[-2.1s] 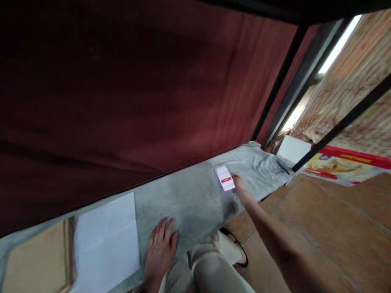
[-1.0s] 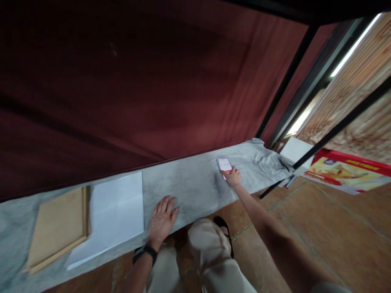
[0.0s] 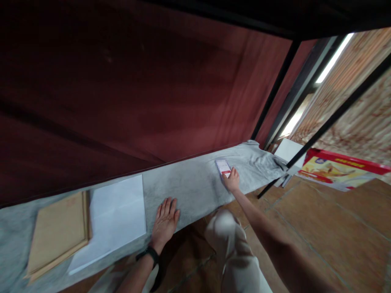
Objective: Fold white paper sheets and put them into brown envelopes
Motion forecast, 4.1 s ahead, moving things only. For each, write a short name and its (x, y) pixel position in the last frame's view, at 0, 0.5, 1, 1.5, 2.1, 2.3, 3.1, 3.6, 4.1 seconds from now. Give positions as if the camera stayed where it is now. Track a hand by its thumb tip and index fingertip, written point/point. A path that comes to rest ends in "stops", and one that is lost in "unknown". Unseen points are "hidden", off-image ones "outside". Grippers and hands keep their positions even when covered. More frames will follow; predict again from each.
white paper sheet: (115, 219) (115, 219) (115, 219) (118, 216) (118, 213) (119, 213) (119, 209) (171, 200) (178, 194)
left hand: (177, 212)/(175, 201) (176, 214)/(175, 202) (147, 233)/(135, 221) (141, 237)/(144, 231) (122, 233)/(125, 233) (127, 235)/(127, 239) (140, 220)/(142, 222) (187, 223)/(188, 219) (160, 202)/(156, 197)
right hand: (224, 176)/(232, 168) (196, 202)/(193, 190) (185, 201)/(180, 197) (182, 210)/(177, 211) (183, 210)/(178, 210) (183, 210)/(178, 210) (179, 206)/(177, 206) (186, 199)/(186, 199) (192, 191)/(191, 191)

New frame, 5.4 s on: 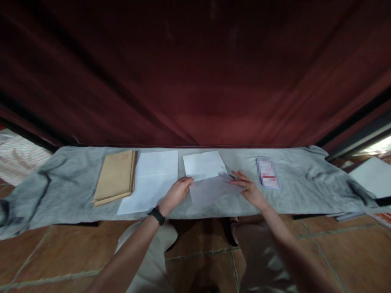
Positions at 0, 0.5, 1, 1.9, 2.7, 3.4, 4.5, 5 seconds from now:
white paper sheet: (208, 177) (207, 186) (211, 183) (210, 177) (210, 172) stops
left hand: (187, 189)/(196, 187) (183, 209)/(203, 203) (184, 203)/(200, 198) (198, 182)/(196, 183) (194, 168)/(193, 171) (193, 168)/(193, 172) (192, 168)/(191, 166) (208, 176)/(206, 166)
right hand: (237, 190)/(230, 184) (236, 208)/(220, 202) (235, 204)/(223, 201) (230, 185)/(231, 189) (228, 170)/(230, 175) (227, 165)/(230, 168) (209, 175)/(210, 167) (211, 174)/(211, 166)

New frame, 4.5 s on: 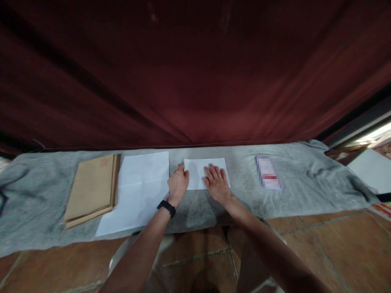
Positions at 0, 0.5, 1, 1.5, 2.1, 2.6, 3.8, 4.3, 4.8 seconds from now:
left hand: (185, 172)/(184, 170) (203, 180)/(201, 169) (205, 181)/(202, 169) (204, 180)/(200, 169) (210, 174)/(207, 164) (200, 181)/(195, 169) (203, 190)/(203, 179) (210, 208)/(213, 197) (209, 210)/(212, 197)
right hand: (205, 179)/(206, 169) (208, 178)/(207, 169) (220, 172)/(223, 163) (207, 172)/(208, 163) (211, 171)/(211, 162) (220, 166)/(221, 158) (226, 182)/(224, 182) (215, 185)/(209, 183) (196, 172)/(190, 165)

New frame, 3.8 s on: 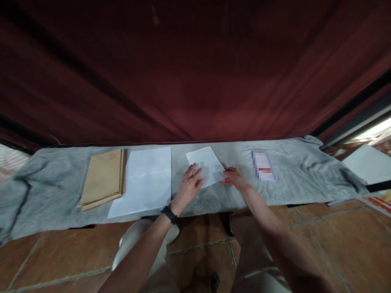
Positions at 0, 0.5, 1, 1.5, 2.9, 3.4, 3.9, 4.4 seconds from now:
white paper sheet: (206, 166) (206, 169) (206, 169) (207, 169) (204, 178) stops
left hand: (201, 180)/(201, 171) (207, 196)/(210, 186) (206, 197)/(210, 186) (205, 194)/(208, 185) (187, 182)/(198, 178) (189, 198)/(200, 182) (194, 198)/(201, 181) (194, 200)/(202, 186)
right hand: (222, 173)/(221, 173) (212, 175)/(207, 174) (195, 165)/(190, 159) (216, 160)/(217, 152) (206, 183)/(200, 177) (202, 190)/(198, 178) (205, 189)/(203, 177) (206, 178)/(204, 169)

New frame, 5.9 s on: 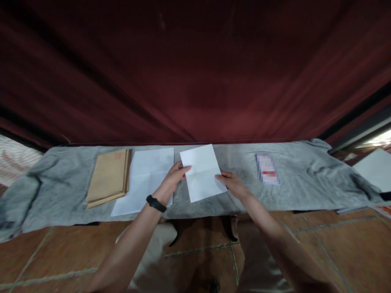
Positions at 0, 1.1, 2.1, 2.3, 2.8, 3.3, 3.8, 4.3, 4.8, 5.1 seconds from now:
left hand: (193, 167)/(190, 163) (195, 205)/(199, 188) (190, 173)/(189, 177) (190, 171)/(189, 175) (189, 168)/(188, 172) (189, 172)/(190, 172) (189, 169)/(188, 172) (189, 169)/(188, 171) (191, 169)/(191, 166) (203, 175)/(198, 165)
right hand: (215, 176)/(213, 179) (217, 193)/(208, 190) (217, 174)/(218, 178) (216, 172)/(219, 176) (216, 169)/(219, 173) (216, 167)/(219, 171) (213, 166)/(215, 165) (201, 175)/(202, 165) (202, 174)/(203, 164) (205, 175)/(203, 166)

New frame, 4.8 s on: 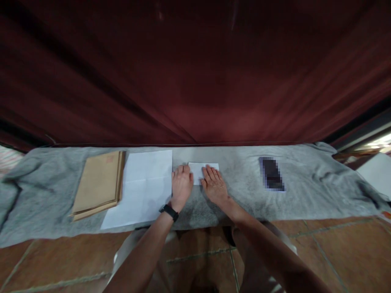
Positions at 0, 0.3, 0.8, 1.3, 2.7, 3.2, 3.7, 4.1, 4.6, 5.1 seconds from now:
left hand: (192, 174)/(191, 170) (204, 181)/(199, 170) (201, 181)/(193, 169) (198, 181)/(193, 169) (194, 181)/(198, 178) (199, 185)/(201, 182) (203, 185)/(202, 173) (201, 183)/(198, 171) (206, 188)/(211, 178) (208, 191)/(213, 181)
right hand: (203, 180)/(204, 169) (207, 181)/(204, 170) (220, 175)/(221, 166) (204, 188)/(202, 177) (221, 177)/(212, 174) (224, 182)/(214, 177) (207, 184)/(204, 173) (215, 178)/(215, 167) (217, 177)/(214, 167) (214, 176)/(210, 168)

